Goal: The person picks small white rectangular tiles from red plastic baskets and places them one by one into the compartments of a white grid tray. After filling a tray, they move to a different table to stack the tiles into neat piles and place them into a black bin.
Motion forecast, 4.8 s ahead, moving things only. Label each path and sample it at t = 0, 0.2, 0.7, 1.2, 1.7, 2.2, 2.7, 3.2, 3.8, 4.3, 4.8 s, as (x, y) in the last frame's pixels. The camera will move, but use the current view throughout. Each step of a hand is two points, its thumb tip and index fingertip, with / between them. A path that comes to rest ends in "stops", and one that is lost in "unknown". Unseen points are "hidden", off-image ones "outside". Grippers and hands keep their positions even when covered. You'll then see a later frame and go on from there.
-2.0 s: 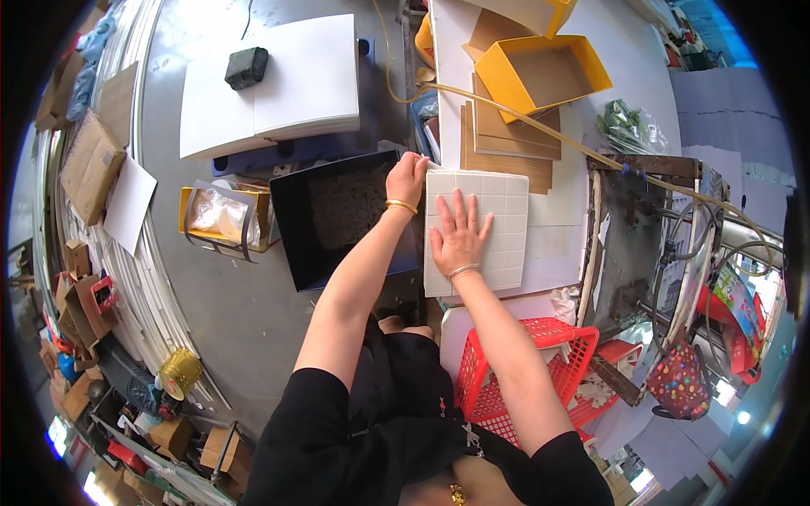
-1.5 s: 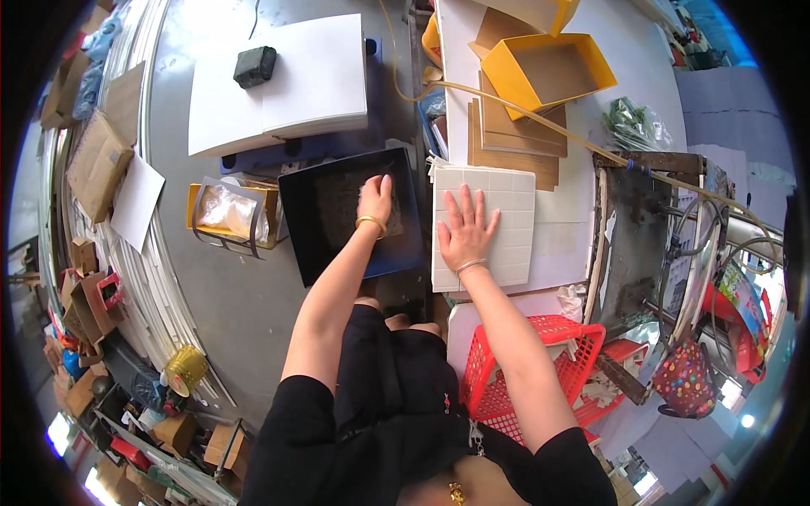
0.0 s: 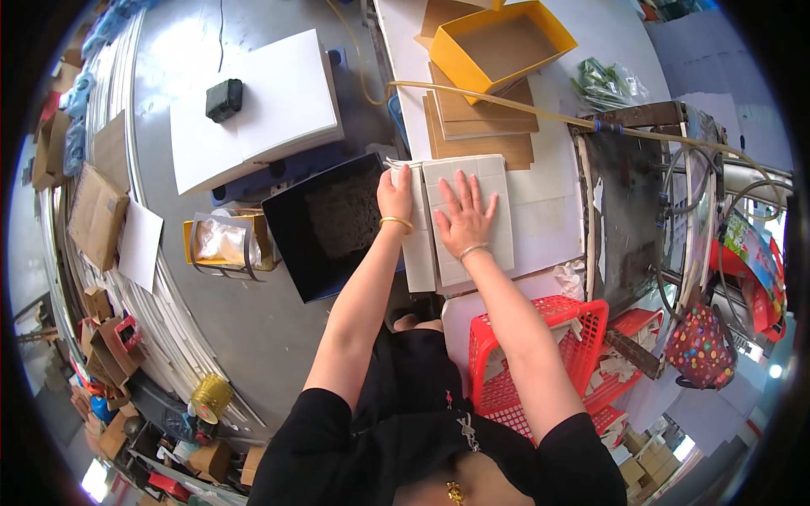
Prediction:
bundle of white cardboard tile strips: (416, 230) (416, 230) (419, 233) (396, 238) (370, 220) (334, 234) (334, 270) (334, 248) (353, 255) (375, 284) (358, 287)
left hand: (405, 166)/(403, 170) (400, 164)/(389, 161) (409, 168)/(390, 166) (406, 177)/(395, 182) (401, 171)/(386, 173) (363, 205)/(352, 204) (346, 237)/(350, 226) (302, 176)/(326, 182) (273, 214)/(296, 191) (314, 239)/(333, 225) (327, 250)/(375, 258)

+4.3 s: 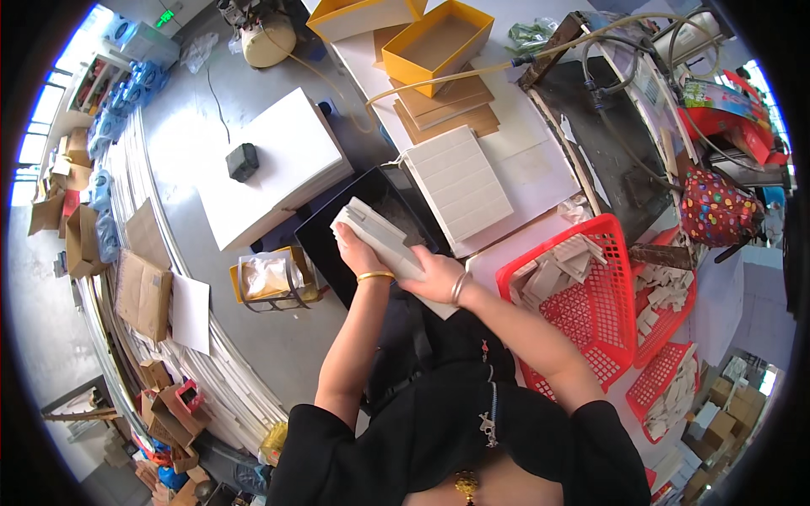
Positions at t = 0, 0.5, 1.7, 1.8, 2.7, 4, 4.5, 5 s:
bundle of white cardboard tile strips: (392, 252) (375, 248) (562, 343) (564, 343) (543, 305) (397, 272) (338, 213) (368, 265)
small bunch of white cardboard tiles: hidden (462, 247) (624, 326) (631, 329) hidden hidden hidden hidden
left hand: (335, 224)/(350, 216) (343, 222)/(382, 221) (551, 358)/(572, 329) (552, 356)/(571, 329) (530, 276)/(540, 270) (389, 295)/(391, 259) (320, 200)/(334, 176) (324, 251)/(365, 238)
right hand: (404, 284)/(414, 257) (465, 217)/(461, 214) (632, 325)/(629, 317) (637, 329)/(636, 327) (571, 294)/(580, 261) (395, 253)/(396, 227) (348, 192)/(352, 163) (381, 244)/(379, 224)

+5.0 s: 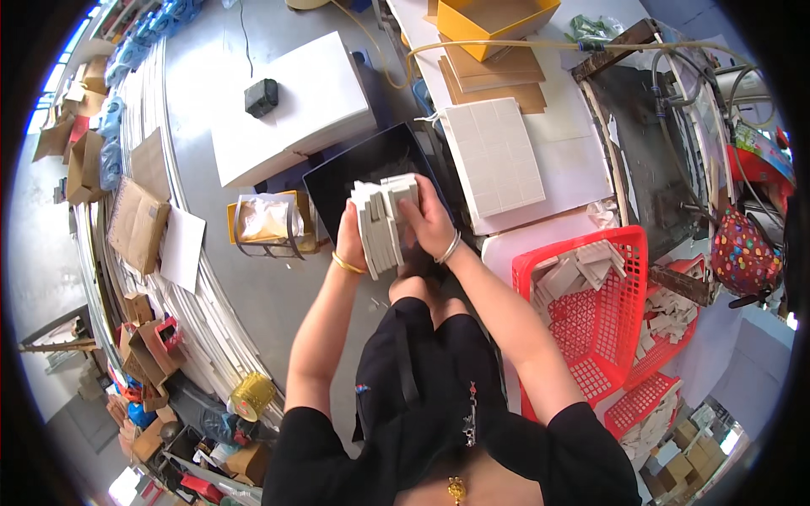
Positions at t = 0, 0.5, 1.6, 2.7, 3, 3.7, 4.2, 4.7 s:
bundle of white cardboard tile strips: (382, 223) (375, 228) (346, 207) (324, 249) (304, 313) (326, 328) (325, 314) (318, 310)
left hand: (336, 198)/(384, 192) (363, 212)/(381, 202) (331, 195)/(351, 186) (303, 235)/(326, 230) (284, 302)/(301, 292) (307, 327)/(321, 316) (304, 310)/(321, 302) (297, 305)/(313, 294)
right hand: (403, 202)/(404, 179) (382, 221)/(380, 200) (404, 195)/(402, 185) (536, 251)/(555, 231) (408, 213)/(407, 204) (418, 213)/(416, 210) (360, 219)/(363, 209) (374, 229)/(375, 223)

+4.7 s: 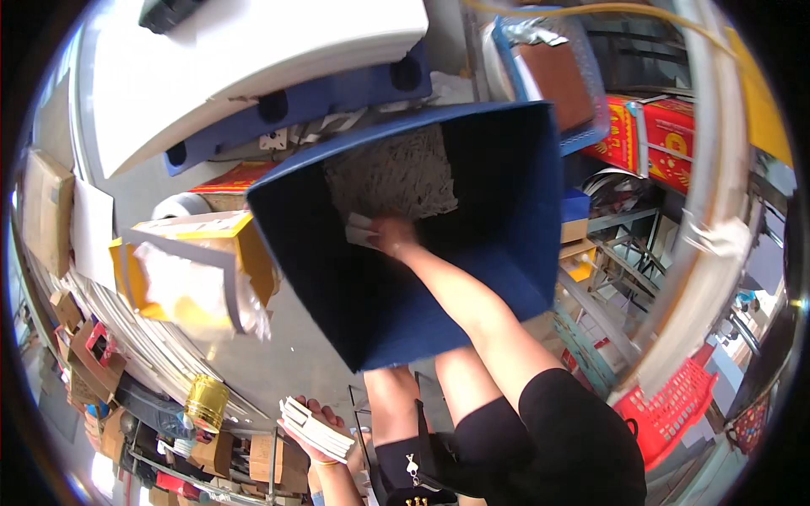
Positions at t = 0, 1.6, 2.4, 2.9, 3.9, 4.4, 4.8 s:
bundle of white cardboard tile strips: (316, 429) outside hidden (717, 459) (646, 487) outside outside
short white cardboard strips: (362, 230) (680, 334) stops
left hand: (278, 418)/(299, 398) outside unknown
right hand: (371, 241)/(373, 229) outside/(638, 505) unknown

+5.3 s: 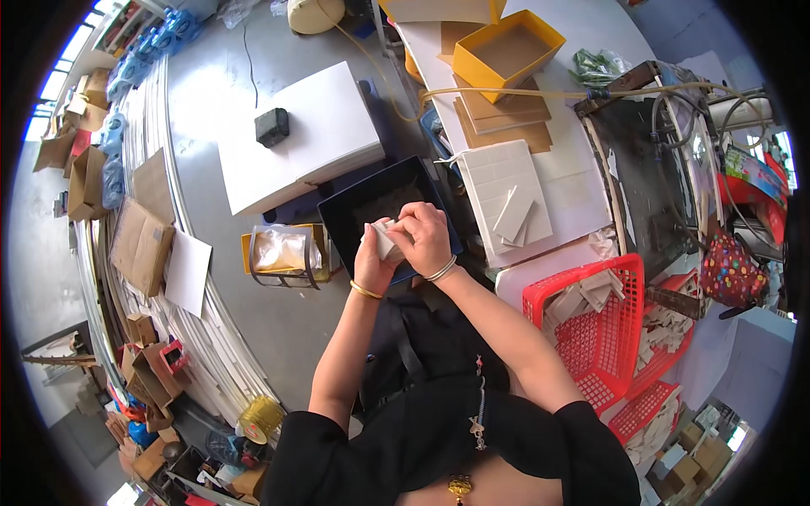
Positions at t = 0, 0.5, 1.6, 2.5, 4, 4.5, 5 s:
bundle of white cardboard tile strips: (390, 238) (384, 238) (388, 243) (410, 254) (476, 254) (639, 354) hidden
short white cardboard strips: (515, 215) (515, 215) (515, 215) (515, 215) (515, 215) (515, 215) (504, 188)
left hand: (362, 225)/(387, 219) (365, 222)/(384, 216) (370, 224)/(399, 217) (424, 271)/(406, 212) (456, 242)/(473, 236) (499, 207)/(476, 178) (495, 200)/(479, 171)
right hand: (391, 234)/(398, 228) (394, 235)/(392, 225) (423, 242)/(430, 249) (404, 254)/(413, 246) (467, 264)/(490, 247) (637, 353)/(644, 358) (655, 330)/(668, 336)

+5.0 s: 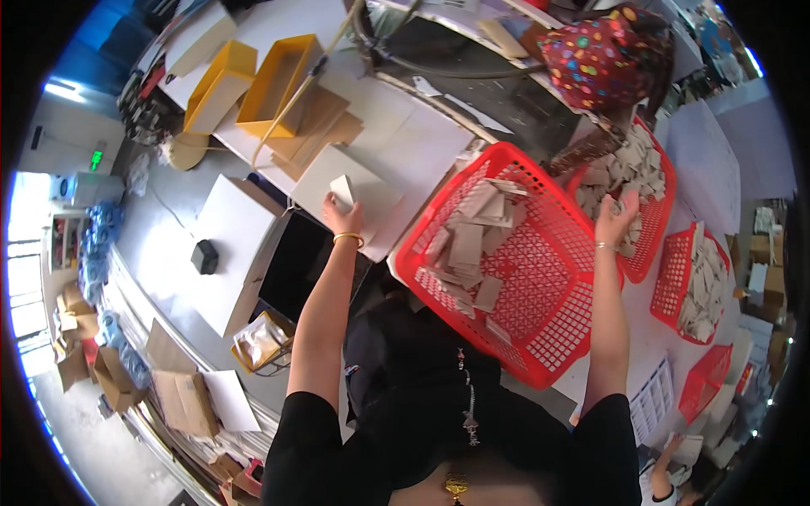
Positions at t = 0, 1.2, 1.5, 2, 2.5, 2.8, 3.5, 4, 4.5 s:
short white cardboard strips: (342, 192) (264, 250) (252, 278) (240, 294) (235, 289) (276, 276) (590, 219) hidden hidden
left hand: (357, 203)/(328, 192) (268, 233)/(271, 239) (248, 278)/(250, 274) (254, 292)/(243, 292) (265, 281)/(248, 277) (298, 271)/(296, 264) (361, 237)/(372, 246) (336, 254)/(338, 254) (346, 226)/(348, 227)
right hand: (607, 195)/(630, 190) (309, 254)/(311, 249) (302, 270)/(297, 253) (276, 292)/(275, 281) (284, 284)/(276, 270) (314, 265)/(310, 246) (599, 222)/(608, 218) (562, 163)/(583, 150) (388, 182)/(405, 166)

